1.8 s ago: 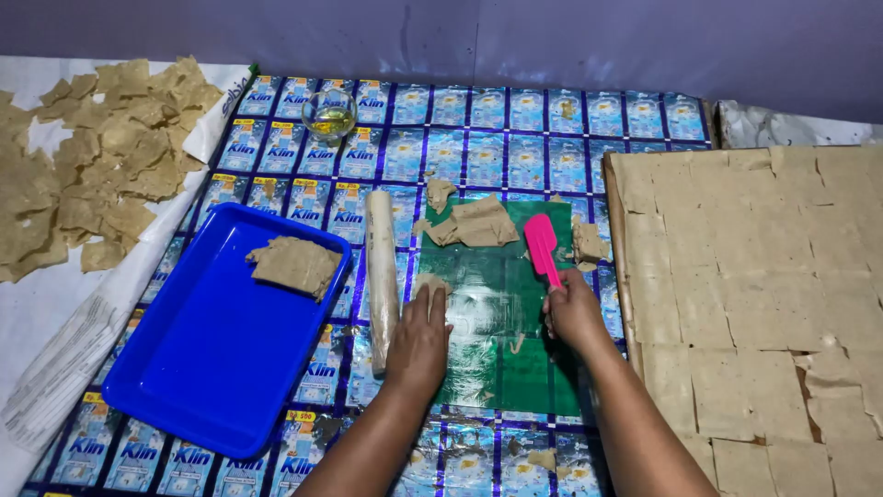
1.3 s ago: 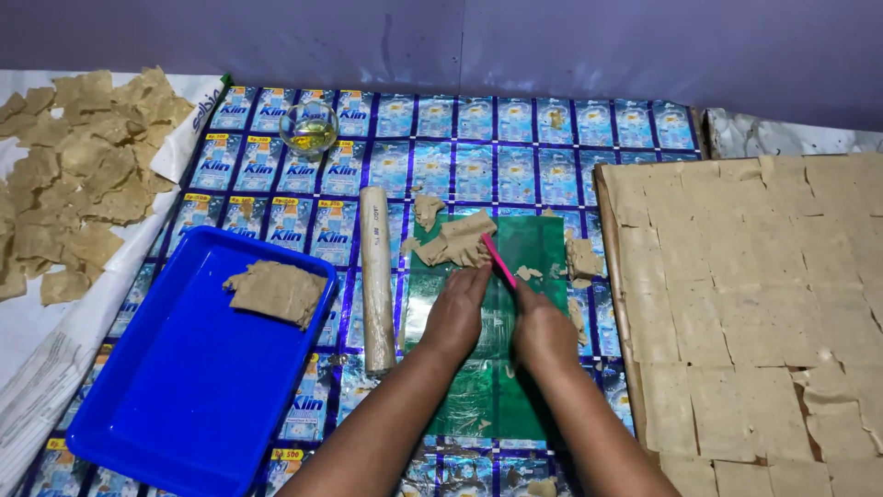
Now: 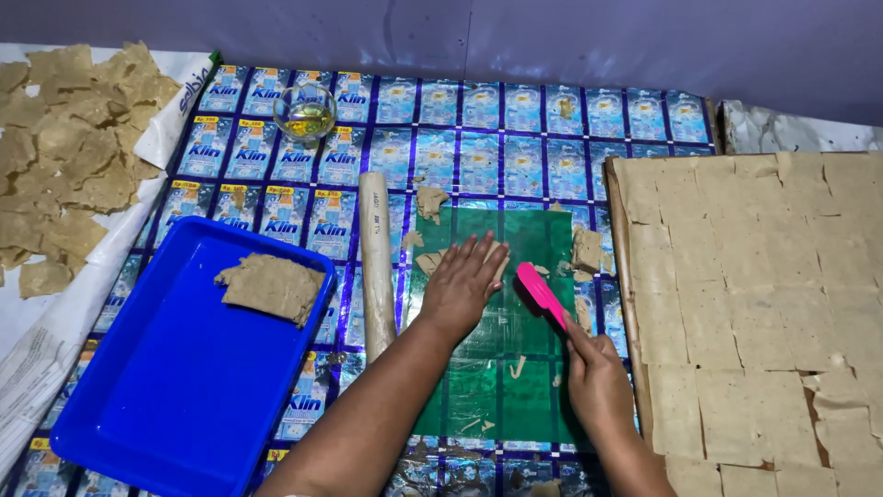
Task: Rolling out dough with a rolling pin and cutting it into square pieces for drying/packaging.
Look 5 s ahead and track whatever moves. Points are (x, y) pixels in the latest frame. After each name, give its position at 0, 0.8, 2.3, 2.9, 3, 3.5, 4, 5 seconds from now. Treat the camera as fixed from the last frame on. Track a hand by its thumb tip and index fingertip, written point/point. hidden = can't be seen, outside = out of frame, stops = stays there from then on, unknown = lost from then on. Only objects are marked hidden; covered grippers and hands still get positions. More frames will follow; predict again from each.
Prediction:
pink plastic spatula: (552, 305) (543, 437) stops
wooden rolling pin: (377, 266) (382, 265) (467, 259) (464, 278) (465, 268) (466, 268) (470, 296) (478, 281)
ragged sheet of tan dough: (444, 260) (459, 256) (466, 245) (463, 253) (464, 248) (461, 240) (462, 261) (474, 254)
left hand: (500, 283)/(503, 243) (373, 322)/(348, 279) (429, 220)/(417, 185) (424, 256)/(418, 226) (423, 238)/(417, 210) (417, 247)/(404, 206) (411, 265)/(409, 218) (433, 241)/(428, 205)
right hand: (574, 349)/(562, 318) (556, 376)/(548, 341) (498, 221)/(521, 189) (495, 263)/(524, 230) (497, 241)/(518, 215) (498, 259)/(519, 234) (509, 253)/(519, 225) (523, 247)/(536, 209)

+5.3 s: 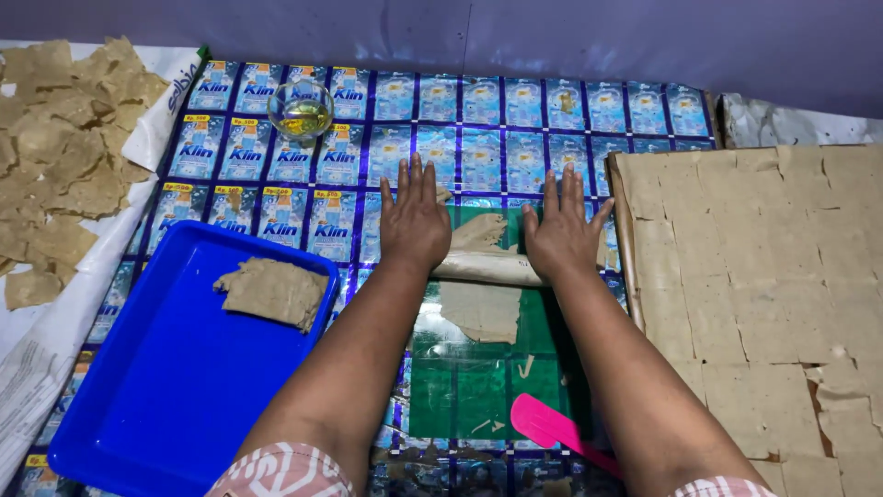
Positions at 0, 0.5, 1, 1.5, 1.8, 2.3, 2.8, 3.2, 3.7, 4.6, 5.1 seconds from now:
wooden rolling pin: (490, 268) (490, 287) (495, 329) (486, 288) (486, 280) (490, 307) (530, 273) (498, 305) (493, 314) (484, 292) (491, 342)
ragged sheet of tan dough: (481, 290) (483, 254) (485, 272) (483, 262) (482, 258) (482, 262) (481, 287) (482, 260) (482, 258) (479, 262) (480, 274)
left hand: (438, 202)/(429, 165) (448, 264)/(442, 230) (450, 339)/(444, 298) (447, 250)/(435, 219) (442, 226)/(425, 193) (454, 301)/(440, 262) (501, 328)/(493, 322) (412, 304)/(416, 271) (451, 292)/(446, 263) (434, 255)/(424, 214) (437, 352)/(429, 309)
right hand: (526, 208)/(550, 175) (527, 255)/(538, 226) (530, 334)/(561, 289) (521, 247)/(538, 212) (516, 222)/(539, 188) (523, 327)/(521, 281) (560, 323)/(581, 282) (547, 338)/(550, 291) (524, 319)/(522, 282) (516, 259)/(539, 219) (521, 367)/(554, 318)

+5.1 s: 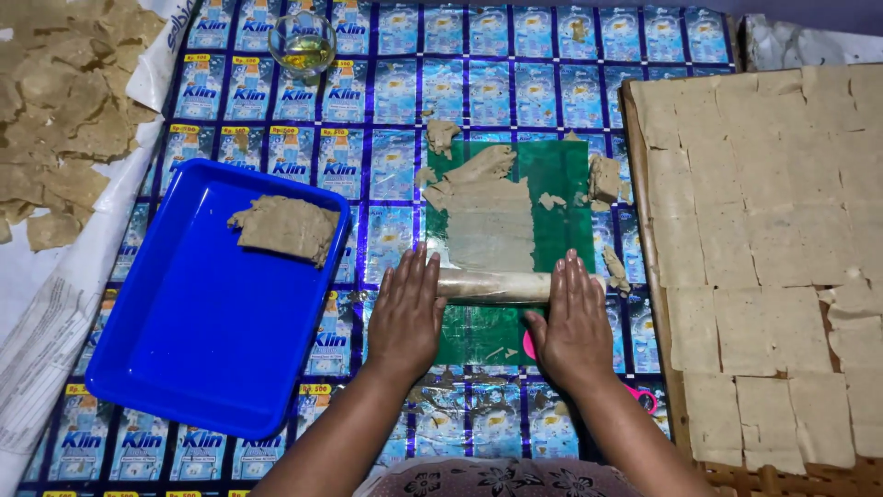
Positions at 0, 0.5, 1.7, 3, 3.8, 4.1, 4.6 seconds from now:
wooden rolling pin: (497, 287) (495, 266) (469, 355) (484, 262) (479, 243) (479, 212) (486, 278)
ragged sheet of tan dough: (486, 217) (484, 217) (482, 217) (481, 218) (476, 215) (480, 243) (477, 222)
left hand: (444, 297)/(436, 256) (451, 252)/(435, 219) (420, 373)/(413, 334) (447, 245)/(434, 211) (438, 205)/(424, 172) (435, 142)/(409, 107) (441, 302)/(434, 259)
right hand: (526, 311)/(559, 262) (527, 264)/(559, 218) (493, 274)/(490, 272) (514, 241)/(546, 199) (509, 207)/(530, 164) (507, 141)/(532, 104) (518, 299)/(546, 250)

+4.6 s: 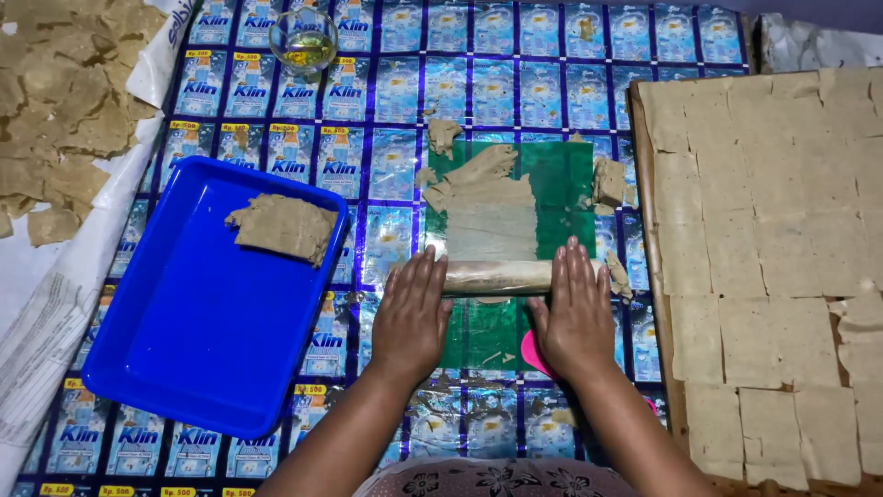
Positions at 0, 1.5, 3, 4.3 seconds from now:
pink plastic spatula: (534, 355) (576, 380) (504, 208) (527, 302)
wooden rolling pin: (497, 277) (509, 254) (385, 210) (387, 210)
left hand: (451, 301)/(445, 258) (458, 269)/(458, 231) (394, 274)/(375, 242) (394, 275)/(377, 242)
right hand: (529, 299)/(559, 250) (551, 389)/(563, 343) (535, 208)/(539, 211) (568, 291)/(570, 289)

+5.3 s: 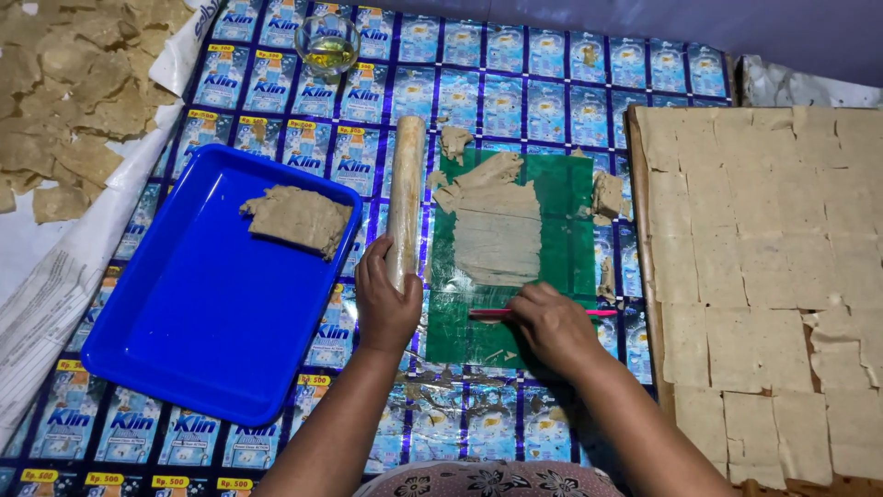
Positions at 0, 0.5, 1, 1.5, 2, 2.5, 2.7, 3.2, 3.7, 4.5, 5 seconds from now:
pink plastic spatula: (515, 313) (543, 307) (531, 300) (531, 257) (539, 237) (492, 304) (488, 305) (488, 275) (492, 231) (575, 312) (579, 206)
ragged sheet of tan dough: (495, 221) (495, 221) (495, 221) (495, 221) (495, 221) (495, 221) (495, 221) (495, 221) (495, 221) (495, 221) (489, 192)
right hand: (519, 318)/(514, 317) (539, 314)/(550, 318) (527, 309)/(538, 307) (528, 262)/(537, 268) (538, 245)/(548, 249) (490, 316)/(499, 314) (486, 317)/(496, 315) (483, 287)/(494, 286) (491, 242)/(501, 241) (590, 338)/(570, 299) (584, 216)/(585, 214)

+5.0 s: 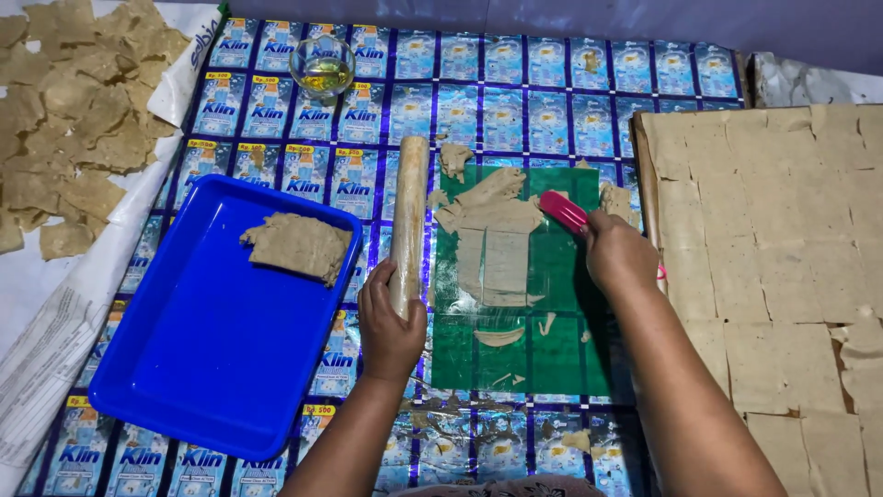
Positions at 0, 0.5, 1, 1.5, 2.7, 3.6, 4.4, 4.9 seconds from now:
pink plastic spatula: (581, 222) (542, 227) (555, 218) (547, 258) (586, 301) (627, 289) stops
ragged sheet of tan dough: (488, 211) (484, 207) (477, 206) (503, 198) stops
cut square of dough: (506, 262) (506, 262) (506, 262) (522, 259) (487, 336) (602, 361) (831, 415) outside
left hand: (411, 299)/(396, 266) (412, 294)/(398, 262) (410, 295)/(412, 267) (478, 248)/(489, 252) (472, 332)/(476, 314) (591, 337)/(602, 332) (717, 381)/(711, 359) (680, 372)/(689, 344)
right hand: (586, 232)/(587, 230) (553, 234)/(551, 232) (560, 227)/(567, 223) (556, 264)/(562, 265) (579, 319)/(584, 305) (625, 344)/(585, 348) (816, 407)/(813, 389) outside

